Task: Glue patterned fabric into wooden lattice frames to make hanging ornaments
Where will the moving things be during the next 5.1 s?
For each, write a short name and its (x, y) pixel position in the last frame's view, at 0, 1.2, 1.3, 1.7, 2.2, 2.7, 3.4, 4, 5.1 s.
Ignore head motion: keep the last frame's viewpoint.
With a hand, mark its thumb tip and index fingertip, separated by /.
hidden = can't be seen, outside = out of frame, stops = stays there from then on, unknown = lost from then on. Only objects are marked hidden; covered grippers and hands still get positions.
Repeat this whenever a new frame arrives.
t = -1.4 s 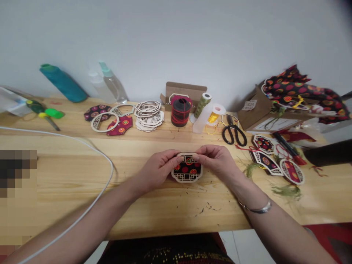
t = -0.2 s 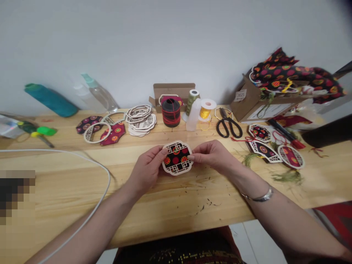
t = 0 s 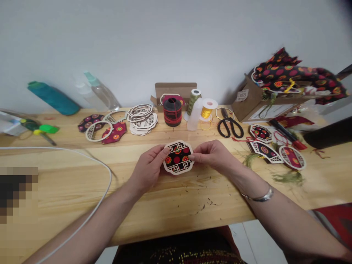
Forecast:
wooden lattice ornament with black patterned fabric: (178, 157) (181, 148) (180, 149) (181, 150) (180, 149) (179, 148) (185, 154) (186, 154) (180, 185)
left hand: (172, 148)/(176, 146) (177, 154)/(180, 154) (177, 155)/(180, 155) (178, 157)/(180, 156) (178, 157)/(180, 155) (177, 157)/(179, 152) (174, 163)/(182, 153) (177, 164)/(183, 157) (183, 185)/(193, 183)
right hand: (188, 157)/(190, 160) (190, 149)/(197, 155) (190, 149)/(196, 155) (189, 150)/(194, 155) (190, 150)/(195, 154) (191, 147)/(190, 151) (196, 149)/(194, 144) (196, 148)/(195, 147) (188, 182)/(184, 183)

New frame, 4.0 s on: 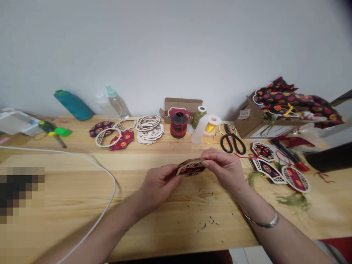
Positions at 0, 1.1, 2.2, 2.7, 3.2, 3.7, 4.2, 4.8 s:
wooden lattice ornament with black patterned fabric: (191, 167) (185, 199) (185, 200) (181, 175) (183, 178) stops
left hand: (181, 176)/(187, 169) (188, 198)/(197, 197) (188, 207)/(194, 200) (186, 177)/(189, 163) (187, 182)/(190, 164) (186, 187)/(191, 165) (184, 179)/(194, 172) (186, 182)/(194, 173)
right hand: (202, 162)/(200, 161) (194, 196)/(190, 196) (193, 203)/(183, 194) (176, 202)/(187, 152) (180, 193)/(185, 158) (183, 192)/(186, 160) (180, 195)/(186, 158) (181, 195)/(186, 159)

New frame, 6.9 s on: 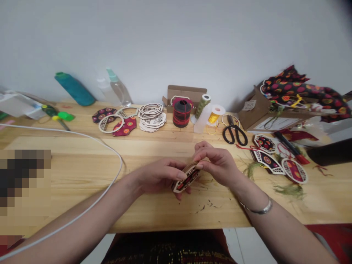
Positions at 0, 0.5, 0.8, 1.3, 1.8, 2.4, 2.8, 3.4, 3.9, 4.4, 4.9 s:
wooden lattice ornament with black patterned fabric: (187, 178) (193, 156) (192, 154) (190, 158) (188, 161) stops
left hand: (187, 179)/(198, 178) (182, 149)/(187, 149) (184, 154)/(182, 152) (182, 154)/(179, 156) (179, 156)/(177, 158) (179, 160)/(177, 162) (176, 159)/(176, 163) (175, 157)/(176, 160) (181, 159)/(177, 148) (187, 173)/(186, 146) (187, 172)/(185, 147)
right hand: (195, 165)/(194, 165) (201, 145)/(201, 147) (201, 144)/(200, 147) (198, 146)/(196, 149) (196, 150)/(194, 152) (195, 153)/(194, 158) stops

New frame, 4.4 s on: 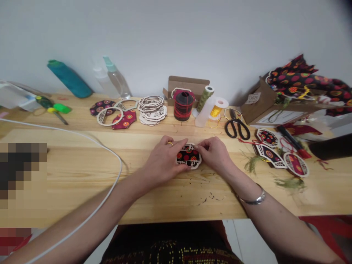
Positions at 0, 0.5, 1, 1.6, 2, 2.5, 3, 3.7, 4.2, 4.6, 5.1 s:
left hand: (189, 166)/(187, 139) (188, 166)/(186, 140) (190, 167)/(187, 140) (190, 167)/(185, 140) (187, 159)/(186, 139) (180, 154)/(182, 156) (182, 155)/(180, 159) (186, 153)/(189, 142) (185, 166)/(184, 138) (187, 166)/(186, 136) (187, 167)/(187, 136)
right hand: (196, 146)/(195, 151) (195, 147)/(195, 151) (195, 157)/(193, 143) (196, 160)/(192, 147) (196, 160)/(193, 147) (196, 161)/(192, 147) (196, 161)/(193, 148) (196, 161)/(193, 147) (197, 161)/(193, 147) (197, 161)/(191, 147) (196, 161)/(188, 139)

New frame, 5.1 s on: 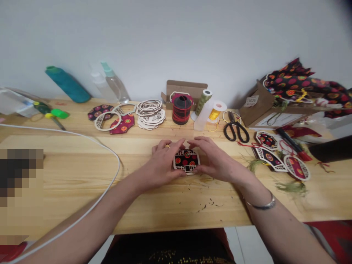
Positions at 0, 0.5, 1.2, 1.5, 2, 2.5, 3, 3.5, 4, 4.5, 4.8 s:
red fabric scrap with gold pattern: (301, 132) (301, 132) (301, 132) (301, 132) (301, 132) (301, 132) (301, 132) (302, 125) (287, 133) (263, 144) (191, 155)
left hand: (185, 171)/(186, 140) (186, 170)/(186, 140) (172, 159)/(176, 135) (173, 158)/(176, 134) (174, 147)/(174, 153) (174, 148)/(177, 139) (172, 149)/(175, 137) (172, 150)/(176, 138) (171, 149)/(176, 136) (176, 148)/(182, 141) (183, 148)/(190, 149)
right hand: (195, 166)/(187, 143) (196, 165)/(188, 144) (195, 166)/(188, 144) (195, 166)/(188, 144) (207, 139)/(213, 153) (208, 144)/(201, 135) (251, 139)/(250, 142) (303, 127)/(300, 132) unknown

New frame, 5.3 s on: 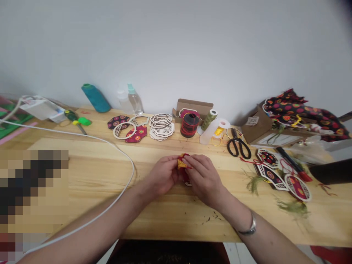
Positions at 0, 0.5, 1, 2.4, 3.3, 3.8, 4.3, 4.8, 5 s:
red fabric scrap with gold pattern: (183, 164) (181, 169) (193, 168) (186, 169) (192, 169) (198, 165) stops
left hand: (189, 158)/(191, 161) (188, 159)/(192, 159) (193, 164)/(199, 162) (192, 158)/(194, 163) (193, 164)/(195, 163) (194, 167)/(197, 166) unknown
right hand: (191, 170)/(182, 165) (192, 177)/(180, 168) (197, 170)/(193, 175) (202, 161)/(196, 155) (195, 172)/(196, 168) (200, 164)/(195, 165) (202, 163)/(197, 164) (200, 161)/(200, 162) (199, 162)/(200, 165)

